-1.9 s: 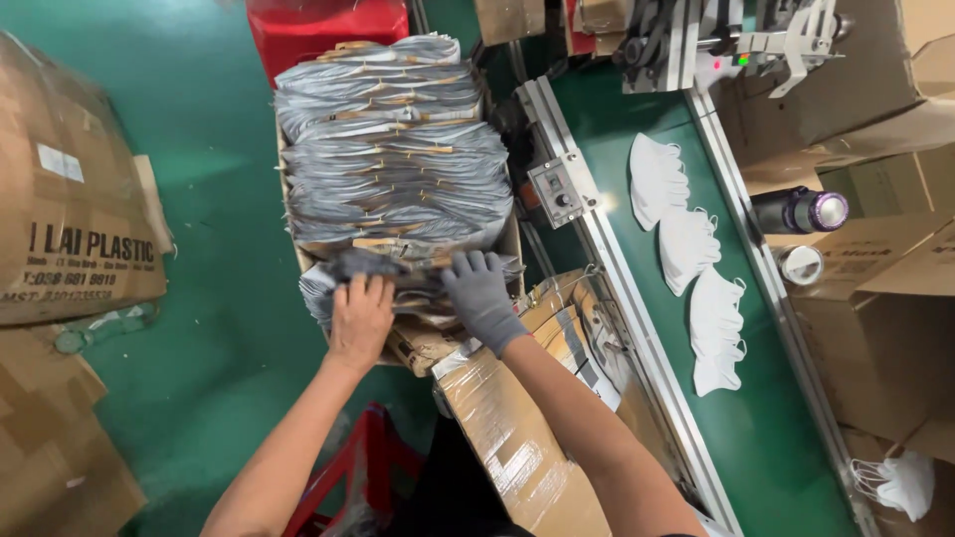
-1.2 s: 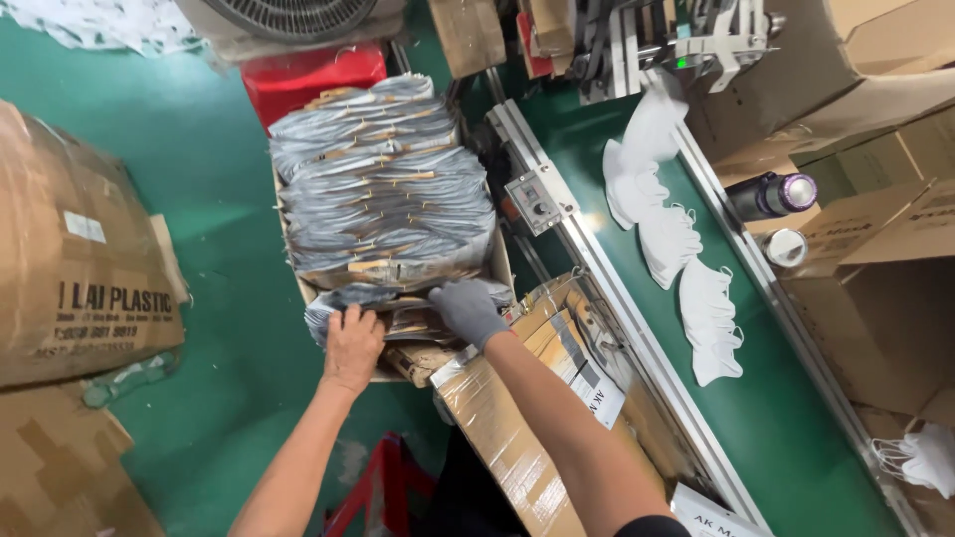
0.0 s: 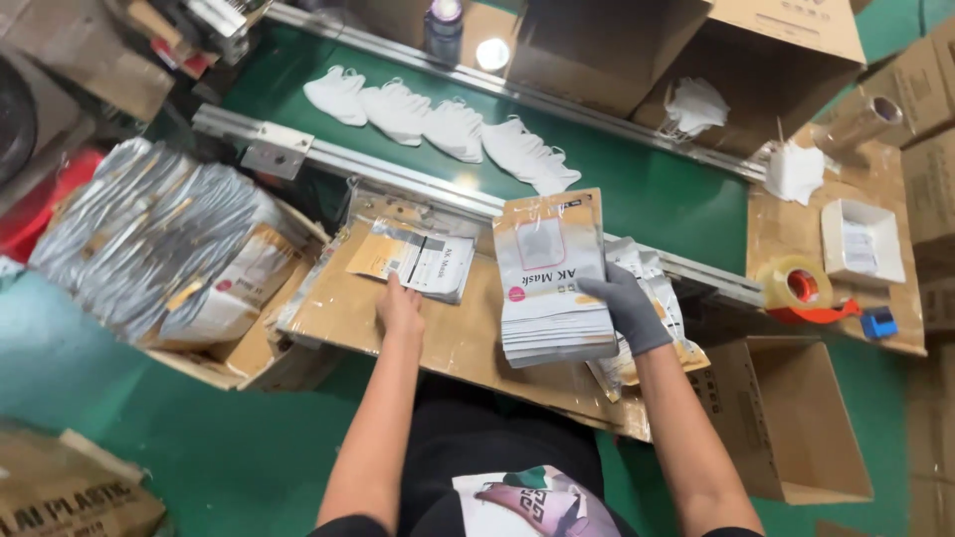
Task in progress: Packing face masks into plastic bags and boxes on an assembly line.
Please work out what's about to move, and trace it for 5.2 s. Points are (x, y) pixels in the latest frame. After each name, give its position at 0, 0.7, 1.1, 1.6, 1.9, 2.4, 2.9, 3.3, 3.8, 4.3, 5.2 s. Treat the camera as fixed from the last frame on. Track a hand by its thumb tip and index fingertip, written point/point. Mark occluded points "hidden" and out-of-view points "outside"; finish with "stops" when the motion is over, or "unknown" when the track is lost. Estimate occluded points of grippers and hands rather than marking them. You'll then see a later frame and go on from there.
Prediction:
stack of empty mask bags: (413, 263) (315, 284) (450, 240) (449, 212) stops
stack of empty mask bags: (552, 276) (442, 245) (507, 247) (507, 247) (507, 247) (507, 247) (507, 247) (507, 247) (507, 247) (507, 247) hidden
bunch of white face masks: (527, 155) (527, 155) (527, 155) (599, 122) (673, 118) (626, 109) (604, 95) (517, 72) (520, 95) (642, 108) (513, 164)
AK Mask plastic bag: hidden hidden hidden hidden hidden hidden hidden hidden (462, 209) (451, 209) (471, 175)
left hand: (390, 273)/(401, 283) (308, 311)/(301, 290) (444, 256)/(452, 258) (524, 140)/(527, 130) (543, 132)/(535, 125) (480, 106)/(464, 88) (403, 82)/(399, 81) (491, 113)/(482, 90) (508, 132)/(481, 96) (476, 223)/(468, 225) (485, 193)/(482, 189)
right hand: (581, 280)/(572, 266) (433, 293)/(440, 258) (580, 248)/(582, 240) (578, 141)/(605, 155) (642, 162)/(645, 158) (605, 149)/(606, 145) (591, 138)/(595, 132) (519, 117)/(532, 70) (516, 149)/(525, 127) (564, 173)/(574, 159) (502, 195)/(514, 185)

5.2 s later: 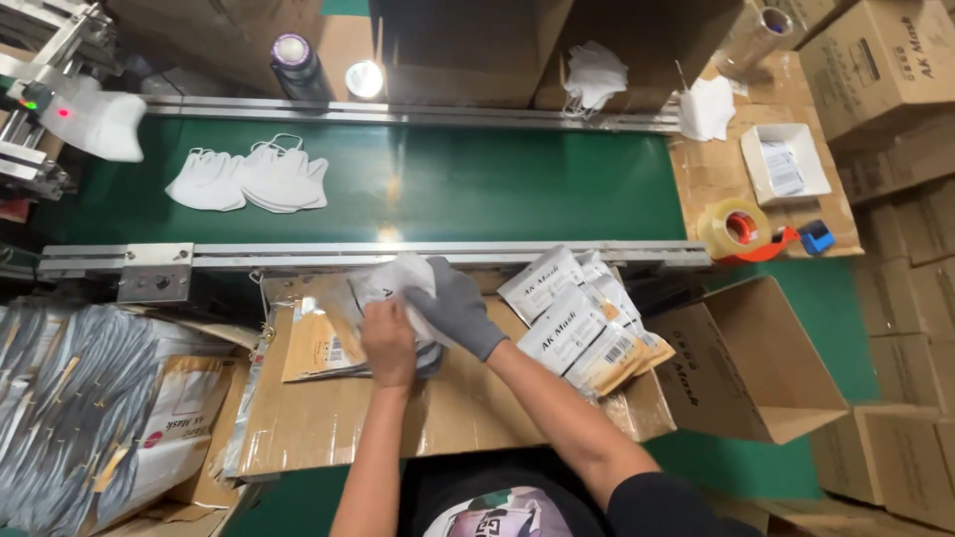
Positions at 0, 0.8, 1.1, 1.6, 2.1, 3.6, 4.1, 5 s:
AK Mask plastic bag: (366, 306) (452, 303) (458, 338) (456, 357) (496, 333) hidden hidden hidden
pile of filled mask bags: (582, 321) (582, 321) (582, 321) (582, 321) (582, 321) (768, 410) (718, 414) hidden
left hand: (393, 303)/(389, 300) (444, 322)/(426, 327) (440, 279)/(440, 273) (430, 280)/(428, 284) (422, 338)/(408, 330) unknown
right hand: (414, 296)/(424, 276) (475, 299)/(476, 268) (500, 286)/(506, 269) (471, 294)/(476, 295) (502, 342)/(507, 320) (768, 415)/(780, 403) (684, 441)/(681, 405) (511, 279)/(521, 274)

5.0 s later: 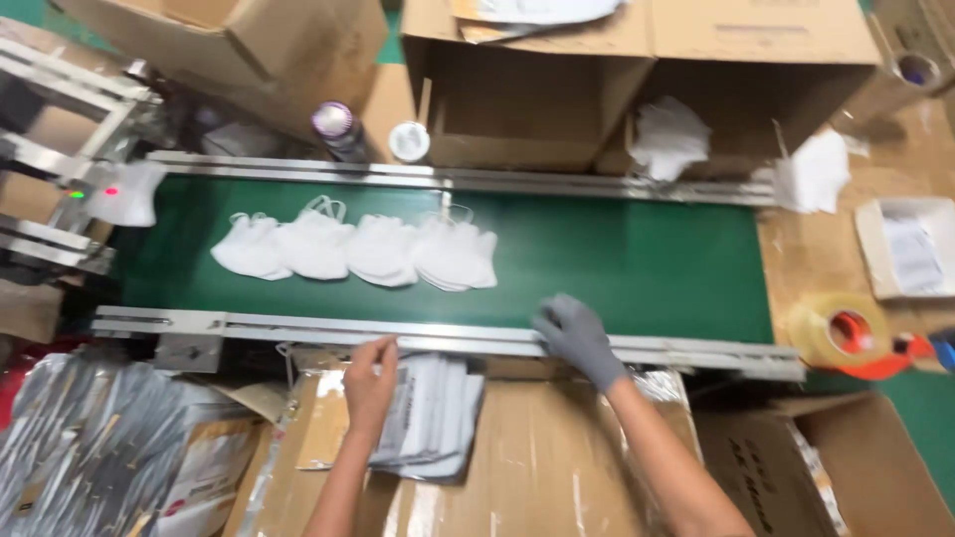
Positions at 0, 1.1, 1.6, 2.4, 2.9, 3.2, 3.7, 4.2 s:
bunch of white face masks: (425, 251) (449, 250) (486, 252) (393, 294) (515, 264) (451, 369) (420, 420) hidden
AK Mask plastic bag: hidden hidden hidden (384, 438) (363, 430) (363, 451) (360, 464) (394, 418)
left hand: (395, 347)/(395, 343) (347, 243)/(337, 237) (334, 257)/(326, 259) (405, 320)/(348, 280) (410, 413)/(402, 413) (420, 413)/(412, 409) (402, 431)/(398, 427) (412, 428)/(408, 399)
right hand: (537, 319)/(551, 313) (463, 244)/(463, 231) (502, 244)/(507, 222) (406, 325)/(417, 283) (465, 320)/(473, 284) (467, 366)/(474, 335) (440, 412)/(448, 385) (452, 422)/(445, 393)

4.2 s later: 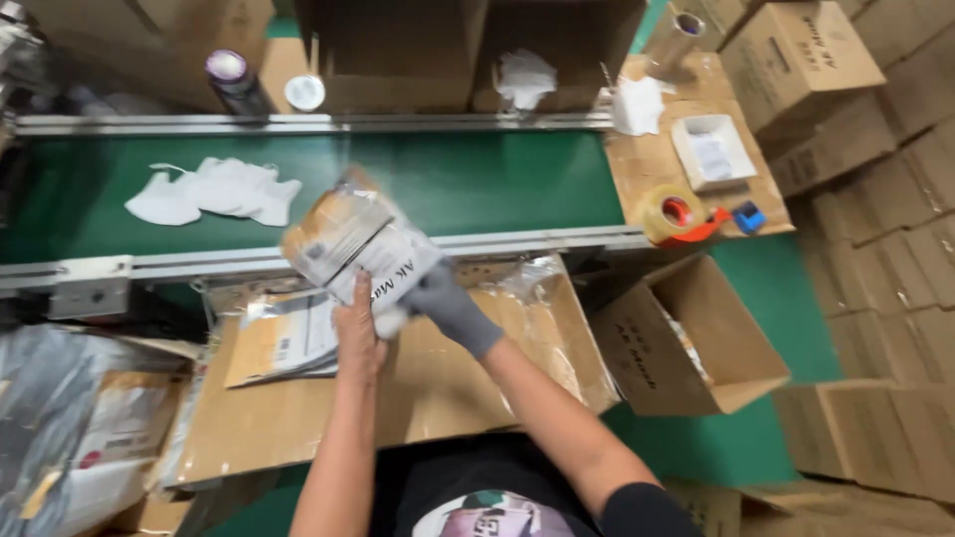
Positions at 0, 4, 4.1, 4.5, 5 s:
AK Mask plastic bag: (361, 251) (478, 312) stops
right hand: (401, 292)/(393, 273) outside outside (710, 411)/(699, 416) (464, 164)/(481, 202)

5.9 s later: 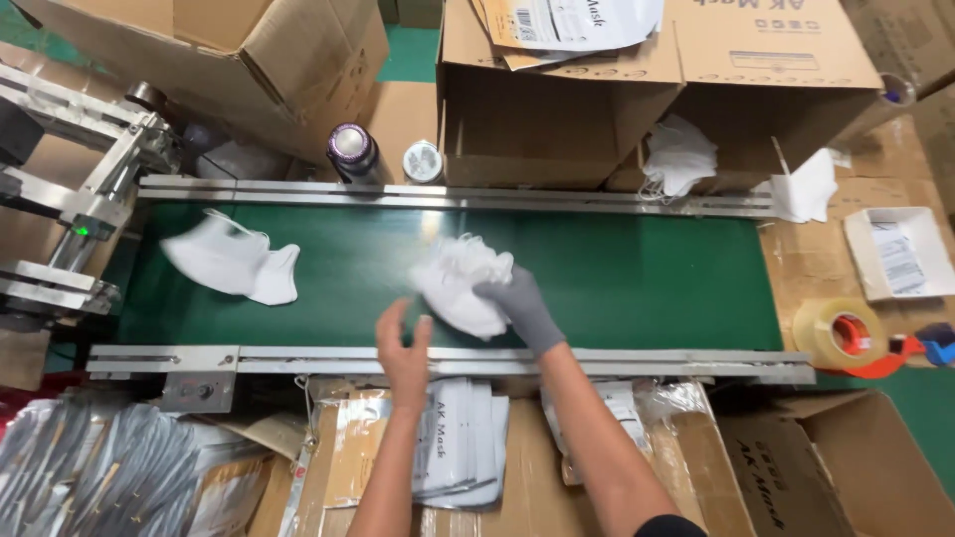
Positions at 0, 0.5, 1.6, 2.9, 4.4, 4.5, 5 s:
bunch of white face masks: (463, 283) (529, 316) (447, 292) (489, 366) hidden hidden hidden
AK Mask plastic bag: hidden hidden (436, 442) (406, 436) (479, 439) (468, 432) (489, 459)
left hand: (434, 317)/(420, 298) (468, 351)/(439, 318) (436, 304)/(422, 280) (438, 403)/(428, 404) (470, 404)/(467, 397) (457, 398)/(453, 387) (472, 393)/(466, 397)
right hand: (470, 293)/(470, 276) (528, 312)/(544, 292) (489, 292)/(495, 241) (500, 359)/(501, 334) (496, 412)/(490, 396) (493, 404)/(497, 389) (481, 403)/(490, 395)

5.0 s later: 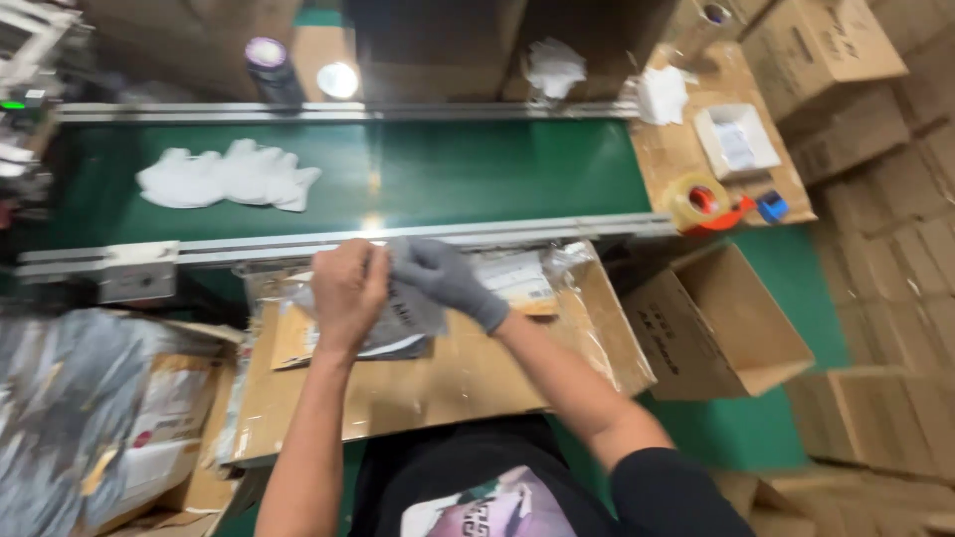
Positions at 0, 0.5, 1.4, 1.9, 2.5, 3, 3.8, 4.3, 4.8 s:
AK Mask plastic bag: (391, 306) (459, 287) (526, 329) stops
bunch of white face masks: (261, 176) (261, 176) (261, 176) (434, 128) (434, 155) (451, 241) (430, 246) (469, 198) (441, 137)
left hand: (381, 257)/(376, 264) (347, 281)/(349, 278) (433, 222)/(421, 214) (396, 179)/(382, 158) (396, 223)/(394, 215) (388, 257)/(399, 260) (415, 269)/(401, 253) (397, 230)/(381, 220) (433, 205)/(427, 201)
right hand: (392, 277)/(403, 277) (489, 297)/(481, 276) (473, 245)/(473, 242) (442, 171)/(442, 163) (452, 198)/(452, 188) (472, 261)/(471, 243) (436, 273)/(443, 252) (473, 237)/(478, 228) (443, 186)/(444, 180)

